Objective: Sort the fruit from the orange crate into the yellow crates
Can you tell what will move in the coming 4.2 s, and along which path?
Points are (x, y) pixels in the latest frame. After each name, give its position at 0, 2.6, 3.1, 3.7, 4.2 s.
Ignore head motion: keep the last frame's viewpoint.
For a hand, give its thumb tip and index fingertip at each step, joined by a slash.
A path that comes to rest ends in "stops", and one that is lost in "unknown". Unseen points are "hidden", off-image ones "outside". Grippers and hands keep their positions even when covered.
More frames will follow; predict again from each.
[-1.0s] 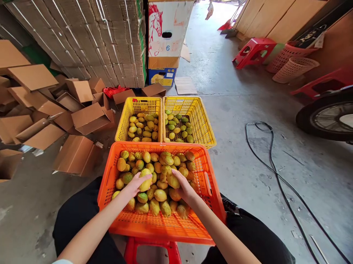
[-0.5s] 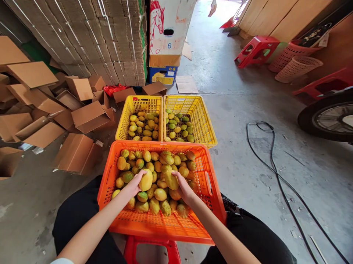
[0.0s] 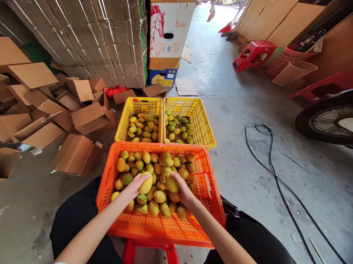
right hand: (170, 172)/(169, 174) (170, 179)/(169, 177) (164, 179)/(166, 178) (172, 172)/(171, 176) (166, 176)/(170, 176)

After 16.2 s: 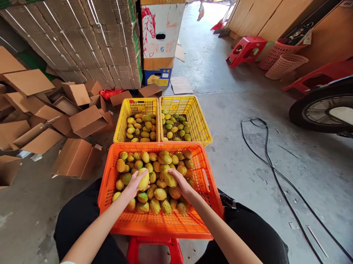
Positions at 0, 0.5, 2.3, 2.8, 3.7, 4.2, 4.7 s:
left hand: (148, 170)/(145, 172) (144, 170)/(145, 172) (151, 174)/(151, 177) unknown

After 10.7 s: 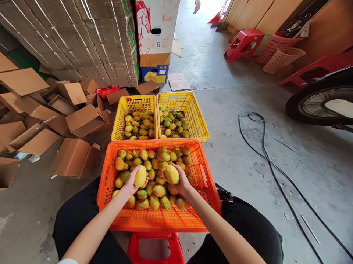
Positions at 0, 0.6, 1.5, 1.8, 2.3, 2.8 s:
right hand: (172, 164)/(167, 165) (166, 166)/(166, 167) (169, 162)/(166, 165) (164, 167)/(164, 166) (169, 165)/(165, 166) (167, 165)/(168, 167)

